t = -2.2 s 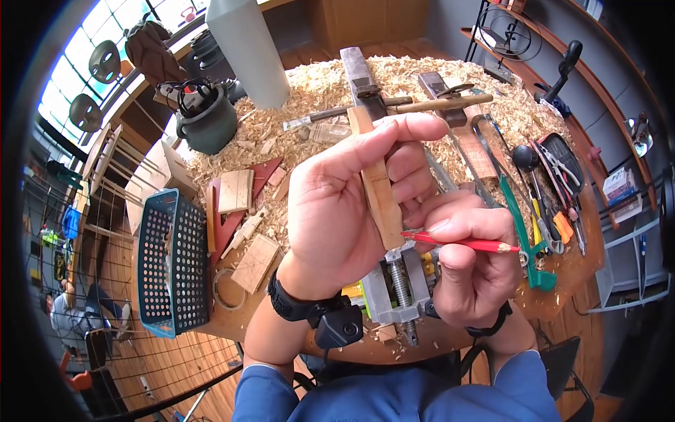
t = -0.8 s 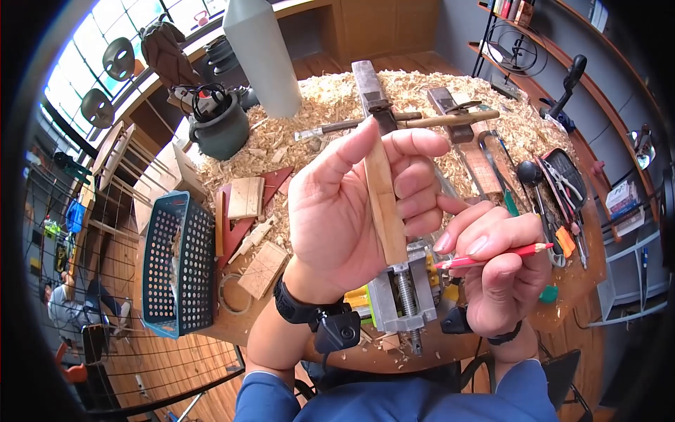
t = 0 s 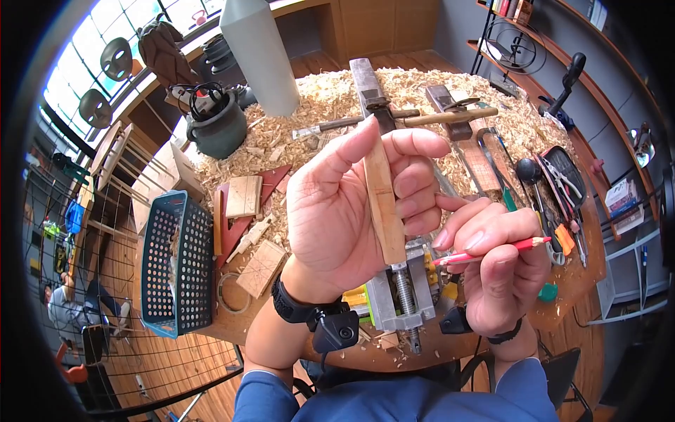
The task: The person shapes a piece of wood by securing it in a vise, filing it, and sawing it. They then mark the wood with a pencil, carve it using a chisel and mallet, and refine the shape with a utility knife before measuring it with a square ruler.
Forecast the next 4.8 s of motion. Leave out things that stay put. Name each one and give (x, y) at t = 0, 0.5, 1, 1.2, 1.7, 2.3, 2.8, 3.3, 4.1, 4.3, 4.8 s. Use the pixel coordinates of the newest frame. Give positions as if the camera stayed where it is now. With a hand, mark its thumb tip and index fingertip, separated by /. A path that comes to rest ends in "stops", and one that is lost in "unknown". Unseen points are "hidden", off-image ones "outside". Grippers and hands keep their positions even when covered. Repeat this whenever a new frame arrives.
shaped wooden stick: (382, 190) (412, 204) (408, 205) (406, 203) stops
red pencil: (493, 251) (467, 242) (457, 237) (451, 237) (450, 238) (449, 239) (448, 242) (448, 243) hidden hidden (447, 245)
left hand: (350, 119)/(441, 135) (400, 137)/(469, 161) (396, 138)/(462, 160) (392, 140)/(457, 159) (389, 139)/(457, 157) (387, 142)/(455, 162) stops
right hand: (493, 264)/(478, 239) (447, 252)/(446, 239) (433, 245)/(435, 235) (427, 247)/(430, 240) (426, 248)/(430, 240) (425, 251)/(428, 243) (421, 251)/(428, 247) (421, 256)/(426, 247) unknown

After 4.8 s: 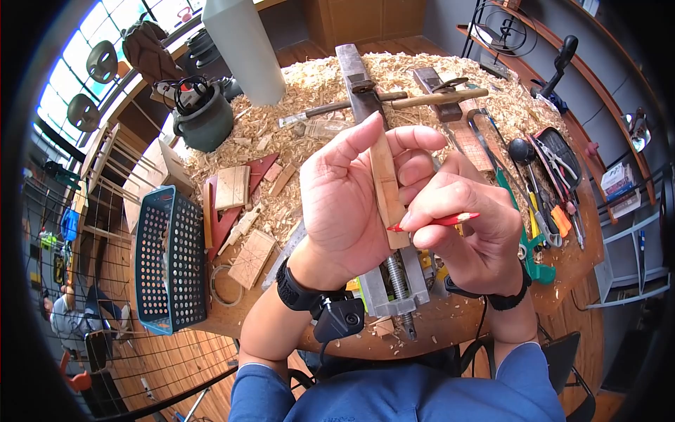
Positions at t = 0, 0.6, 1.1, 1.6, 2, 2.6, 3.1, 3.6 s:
red pencil: (433, 222) (435, 222) (439, 221) (442, 221) (445, 220) (448, 219) (450, 219) hidden
left hand: (362, 118)/(435, 134) (363, 114)/(436, 129) (363, 115)/(437, 132) (362, 114)/(438, 131) (362, 114)/(438, 131) (364, 114)/(443, 132) (365, 113)/(448, 131) (365, 112)/(451, 128)
right hand: (405, 238)/(412, 228) (404, 239)/(411, 228) (407, 240)/(416, 229) (409, 242)/(417, 231) (411, 237)/(421, 229) (418, 244)/(428, 226) (418, 236)/(428, 230) unknown

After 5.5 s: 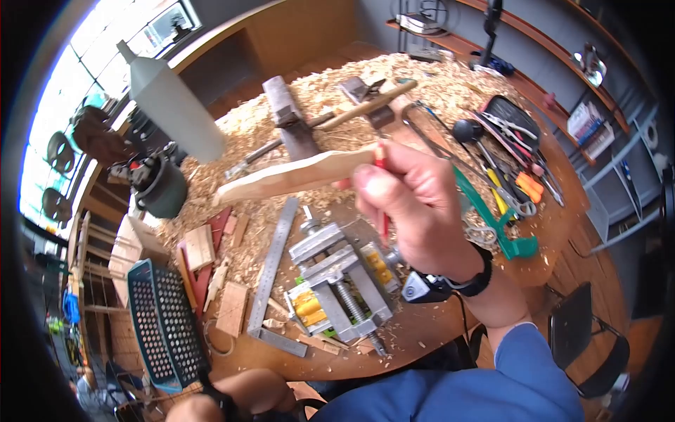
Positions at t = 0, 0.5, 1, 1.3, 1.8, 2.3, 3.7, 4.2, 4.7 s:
shaped wooden stick: hidden hidden (296, 181) (298, 207) (296, 216) (285, 224) (309, 229) stops
red pencil: hidden hidden (375, 195) (367, 214) (362, 207) (381, 159) (357, 192) stops

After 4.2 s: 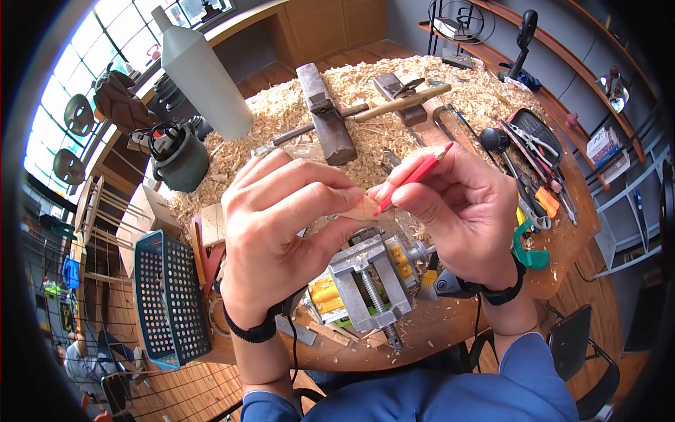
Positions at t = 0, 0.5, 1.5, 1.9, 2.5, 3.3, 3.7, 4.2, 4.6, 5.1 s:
shaped wooden stick: (353, 210) (353, 210) (359, 214) (359, 215) (354, 210) (328, 178) (329, 178) (327, 171) (322, 138) (331, 154)
red pencil: (413, 178) (412, 176) (414, 173) (414, 171) (440, 149) (433, 146) (431, 145) (412, 164) (410, 173) (425, 198)
left hand: (369, 224)/(350, 198) (366, 222)/(350, 197) (370, 226)/(351, 201) (369, 226)/(350, 201) (358, 220)/(340, 200) (344, 199)/(330, 160) (339, 198)/(329, 158) (330, 188)/(308, 114) (324, 160)/(310, 118) (334, 165)/(325, 136)
right hand: (393, 193)/(393, 182) (391, 193)/(392, 182) (394, 188)/(394, 177) (394, 184)/(394, 175) (425, 150)/(422, 143) (401, 168)/(407, 134) (407, 168)/(405, 132) (383, 192)/(386, 163) (379, 191)/(383, 159) (416, 213)/(405, 184)

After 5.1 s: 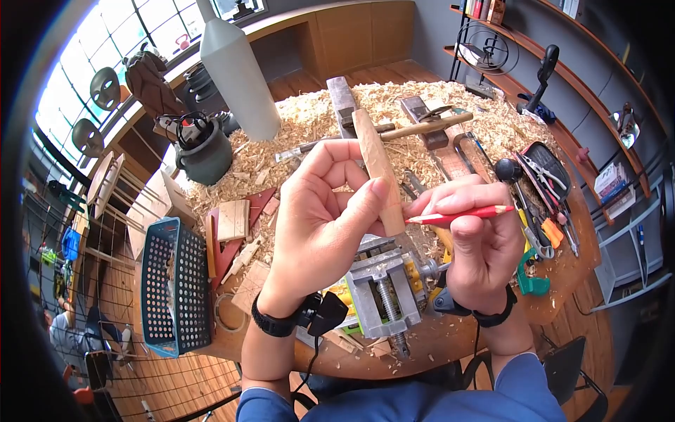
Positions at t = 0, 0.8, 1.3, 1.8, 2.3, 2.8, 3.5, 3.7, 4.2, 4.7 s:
red pencil: (459, 215) (448, 221) (447, 222) (447, 222) (448, 224) (448, 226) (444, 232) (448, 228) (441, 224) (439, 228)
right hand: (452, 227)/(442, 203) (425, 228)/(432, 211) (422, 228)/(430, 212) (421, 228)/(429, 214) (423, 231)/(429, 215) (422, 233)/(429, 219) (418, 236)/(425, 226) (425, 233)/(428, 224) (419, 229)/(424, 214) (416, 231)/(422, 221)

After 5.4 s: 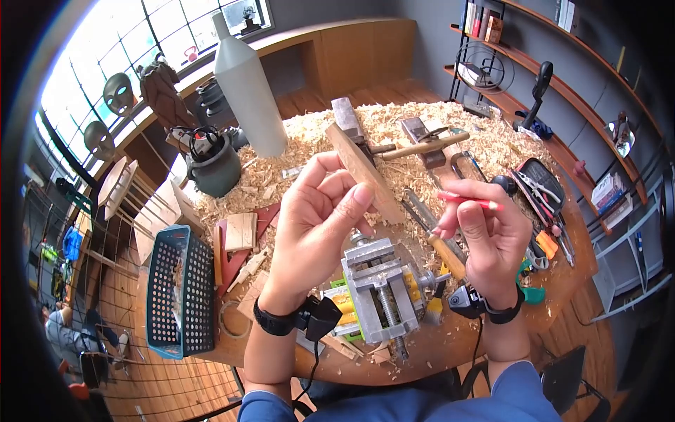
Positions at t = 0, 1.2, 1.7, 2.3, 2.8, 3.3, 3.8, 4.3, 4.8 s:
shaped wooden stick: (365, 173) (373, 187) (381, 192) stops
red pencil: (469, 202) (459, 230) (445, 231) (445, 232) (442, 234) (440, 236) (440, 239) (445, 243) (436, 239)
left hand: (365, 188)/(361, 161) (378, 190)/(380, 154) (384, 195)/(387, 161) (387, 197)/(390, 164) (387, 198)/(389, 164) (387, 198)/(388, 165) (387, 198)/(388, 165) (388, 198)/(389, 162) (392, 200)/(391, 165)
right hand: (452, 208)/(445, 196) (444, 232)/(439, 220) (427, 238)/(426, 224) (424, 239)/(425, 226) (423, 243)/(425, 225) (419, 244)/(421, 230) (418, 245)/(421, 235) (425, 252)/(424, 242) (413, 246)/(417, 231)

